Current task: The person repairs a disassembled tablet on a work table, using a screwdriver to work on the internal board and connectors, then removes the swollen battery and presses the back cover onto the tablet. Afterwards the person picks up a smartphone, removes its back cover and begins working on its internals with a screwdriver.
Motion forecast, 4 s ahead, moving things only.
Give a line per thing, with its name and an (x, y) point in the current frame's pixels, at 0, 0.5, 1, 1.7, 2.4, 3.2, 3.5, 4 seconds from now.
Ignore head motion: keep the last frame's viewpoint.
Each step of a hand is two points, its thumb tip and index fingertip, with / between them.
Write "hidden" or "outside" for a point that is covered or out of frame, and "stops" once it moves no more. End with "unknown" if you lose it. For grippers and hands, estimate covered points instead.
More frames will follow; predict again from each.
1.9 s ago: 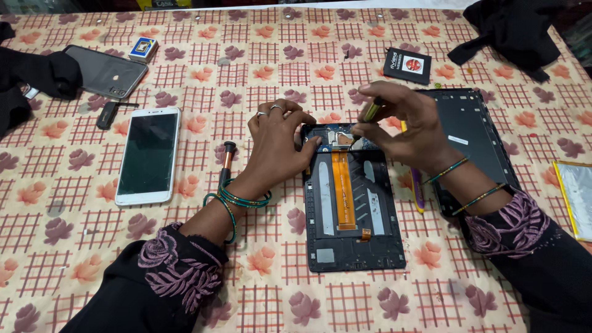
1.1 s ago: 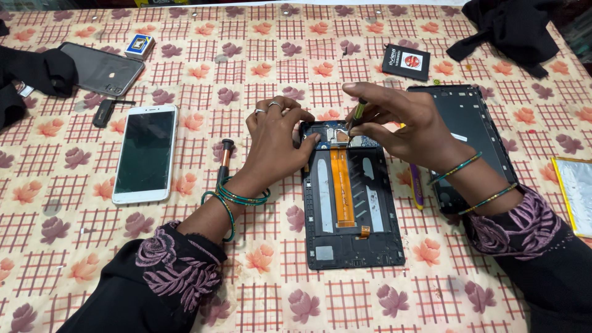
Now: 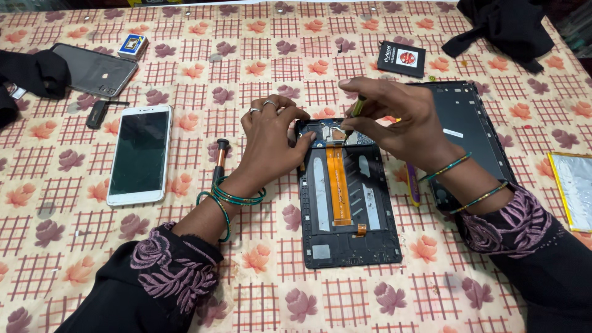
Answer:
left hand: (312, 139)/(304, 121) (312, 139)/(304, 121) (312, 139)/(304, 121) (312, 140)/(305, 121) (312, 139)/(304, 121) (296, 127)/(299, 119) (296, 127)/(297, 122) (288, 118)/(293, 117)
right hand: (346, 126)/(340, 84) (354, 126)/(335, 78) (353, 115)/(346, 73) (344, 125)/(344, 77) (351, 121)/(346, 72) (350, 113)/(347, 70) (349, 115)/(340, 78) (345, 120)/(339, 77)

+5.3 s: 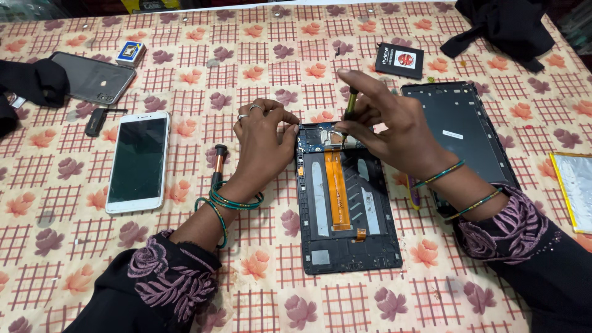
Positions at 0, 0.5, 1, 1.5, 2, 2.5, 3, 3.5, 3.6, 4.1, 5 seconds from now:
black and yellow-green precision screwdriver: (349, 115) (350, 118) (349, 119) (352, 121) (434, 74) hidden hidden hidden hidden hidden (372, 122)
right hand: (339, 126)/(344, 70) (356, 112)/(344, 76) (341, 119)/(341, 84) (348, 116)/(343, 80) (434, 60)/(440, 16) (427, 122)/(427, 114) (420, 125)/(422, 114) (420, 125)/(425, 120) (418, 127)/(425, 121) (415, 130)/(424, 121) (382, 151)/(380, 143)

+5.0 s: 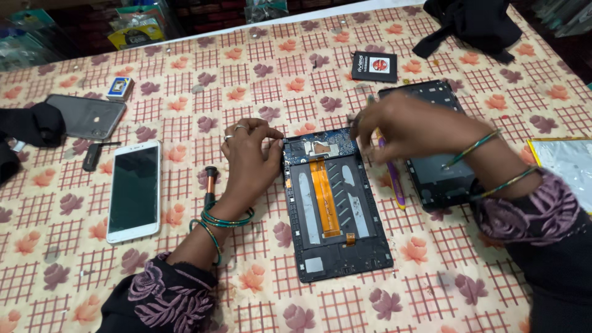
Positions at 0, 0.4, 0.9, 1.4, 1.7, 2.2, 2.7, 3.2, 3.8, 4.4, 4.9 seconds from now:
black and yellow-green precision screwdriver: (359, 127) (344, 171) (344, 167) (350, 184) (357, 219) (346, 167) (347, 169) (400, 145) (394, 159) (385, 158) (381, 156)
left hand: (280, 145)/(280, 139) (283, 144)/(283, 139) (312, 165)/(287, 135) (309, 164)/(287, 137) (310, 165)/(287, 137) (300, 146)/(286, 135) (318, 177)/(283, 133) (317, 177)/(282, 135) (290, 152)/(267, 152) (284, 147)/(274, 153) (278, 141)/(270, 148)
right hand: (371, 154)/(368, 146) (362, 187)/(361, 178) (364, 191)/(363, 178) (380, 197)/(380, 190) (389, 230)/(386, 221) (366, 192)/(366, 181) (364, 189)/(361, 179) (374, 139)/(375, 144) (371, 152)/(374, 158) (370, 144)/(372, 150) (367, 139)/(368, 148)

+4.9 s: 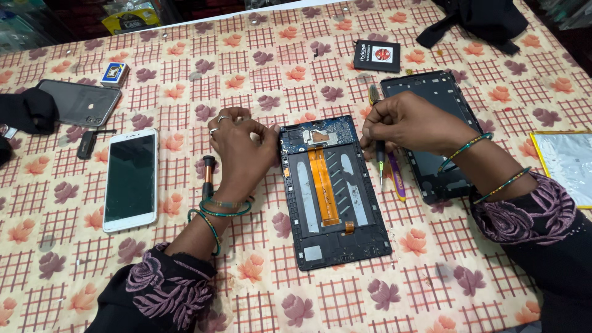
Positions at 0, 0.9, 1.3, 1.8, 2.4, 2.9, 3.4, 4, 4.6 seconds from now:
black and yellow-green precision screwdriver: (380, 148) (377, 140) (394, 126) (345, 108) (340, 116) stops
left hand: (276, 132)/(268, 139) (274, 132)/(272, 133) (300, 142)/(273, 121) (314, 160)/(277, 122) stops
right hand: (366, 131)/(368, 140) (366, 127)/(367, 137) (364, 123)/(366, 130) (336, 121)/(332, 113) (340, 126)/(329, 121) (339, 128)/(329, 123) (342, 125)/(332, 119) (346, 125)/(332, 124) (350, 125)/(333, 123)

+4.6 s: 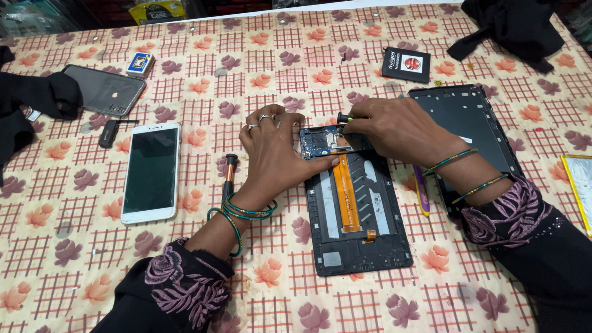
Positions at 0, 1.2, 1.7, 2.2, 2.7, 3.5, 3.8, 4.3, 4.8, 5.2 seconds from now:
black and yellow-green precision screwdriver: (363, 123) (368, 90) (366, 93) (367, 93) (360, 99) (362, 97) (362, 98) (369, 85) (367, 122) (360, 127)
right hand: (369, 131)/(351, 128) (374, 85)/(373, 54) (371, 89)/(370, 59) (371, 89)/(370, 60) (357, 96)/(356, 64) (360, 92)/(363, 65) (359, 94)/(363, 65) (363, 91)/(362, 61) (353, 131)/(361, 123) (351, 135)/(358, 127)

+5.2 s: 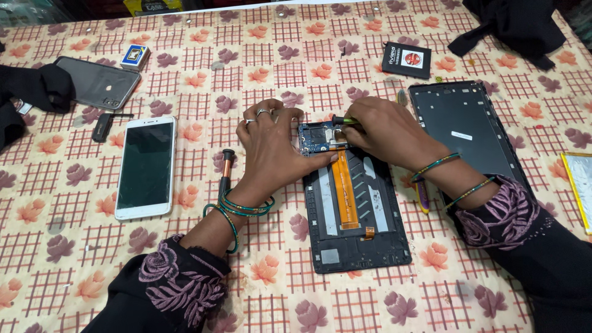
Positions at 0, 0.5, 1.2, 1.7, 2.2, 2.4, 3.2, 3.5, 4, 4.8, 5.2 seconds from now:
right hand: (349, 132)/(357, 124) (342, 131)/(351, 120) (347, 127)/(351, 116) (351, 130)/(350, 119) (352, 129)/(349, 118) (352, 129)/(349, 117) (352, 125)/(353, 115) (352, 129)/(352, 118) (350, 123)/(350, 114) (349, 127)/(350, 120) (347, 127)/(349, 121)

